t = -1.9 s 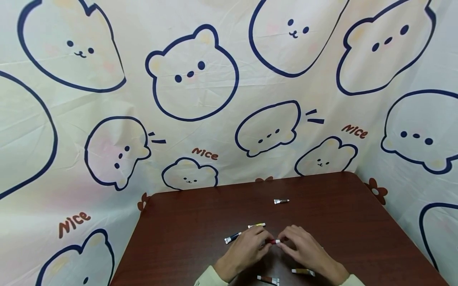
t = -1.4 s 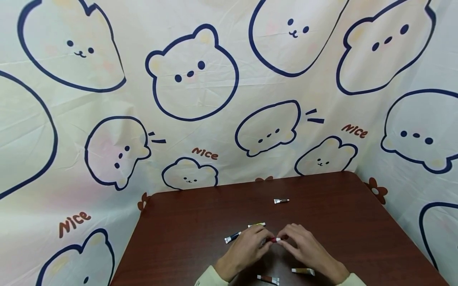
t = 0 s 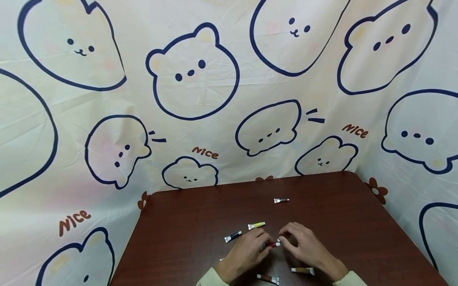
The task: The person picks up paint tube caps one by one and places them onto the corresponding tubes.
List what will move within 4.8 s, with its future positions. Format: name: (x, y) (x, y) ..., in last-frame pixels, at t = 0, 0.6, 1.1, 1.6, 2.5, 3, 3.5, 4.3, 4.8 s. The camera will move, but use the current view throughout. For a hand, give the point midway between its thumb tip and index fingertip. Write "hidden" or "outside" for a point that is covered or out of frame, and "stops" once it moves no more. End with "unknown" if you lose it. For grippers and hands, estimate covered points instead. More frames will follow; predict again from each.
red paint tube: (272, 245) (271, 249) (270, 252) (269, 255) stops
small white tube cap: (278, 244) (277, 248) (276, 252) (275, 255) stops
small white tube cap: (278, 240) (278, 240) (278, 240) (278, 240) (278, 240) (279, 240) (280, 240) (286, 236) (289, 235)
left hand: (268, 246) (266, 250) (264, 252) (264, 255) (264, 258) (264, 257) (262, 243) (265, 229) (266, 225)
right hand: (274, 238) (275, 236) (273, 238) (273, 239) (272, 243) (273, 242) (274, 241) (281, 237) (284, 237)

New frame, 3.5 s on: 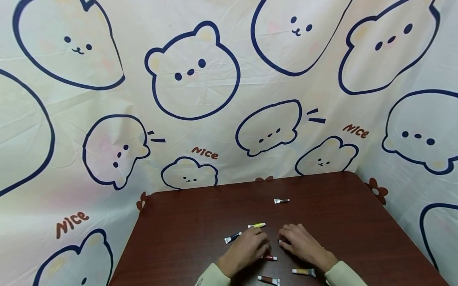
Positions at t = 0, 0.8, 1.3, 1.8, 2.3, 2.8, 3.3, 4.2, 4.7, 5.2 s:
small white tube cap: (281, 241) (287, 237) (290, 236) (295, 234) (301, 229) (306, 225) (309, 220) (308, 217) stops
left hand: (263, 244) (265, 230) (267, 226) (271, 222) (273, 213) (272, 207) (273, 204) (278, 200) (278, 201) (280, 204)
right hand: (275, 242) (281, 238) (285, 238) (288, 235) (294, 231) (298, 227) (302, 222) (302, 218) stops

